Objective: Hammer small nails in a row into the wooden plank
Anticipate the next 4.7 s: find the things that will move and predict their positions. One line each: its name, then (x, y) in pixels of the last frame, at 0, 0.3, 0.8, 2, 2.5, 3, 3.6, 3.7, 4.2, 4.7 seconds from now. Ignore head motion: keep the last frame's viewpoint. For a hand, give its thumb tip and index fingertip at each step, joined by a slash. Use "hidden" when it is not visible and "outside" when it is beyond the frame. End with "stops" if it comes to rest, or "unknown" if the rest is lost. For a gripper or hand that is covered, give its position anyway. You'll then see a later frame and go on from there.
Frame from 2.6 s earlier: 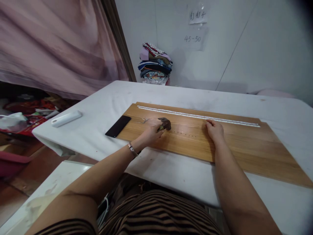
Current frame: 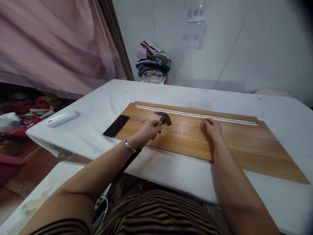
claw hammer with yellow and black handle: (147, 138) (153, 123) (194, 136) (179, 145) (179, 147) (178, 147) (176, 147) stops
left hand: (164, 126)/(161, 130) (162, 87)/(165, 97) (194, 111)/(195, 109) unknown
right hand: (206, 122)/(204, 120) (198, 119)/(196, 116) (186, 126)/(187, 113) (171, 137)/(170, 131) (170, 138)/(171, 133) (169, 138)/(172, 132) (168, 138)/(170, 137) stops

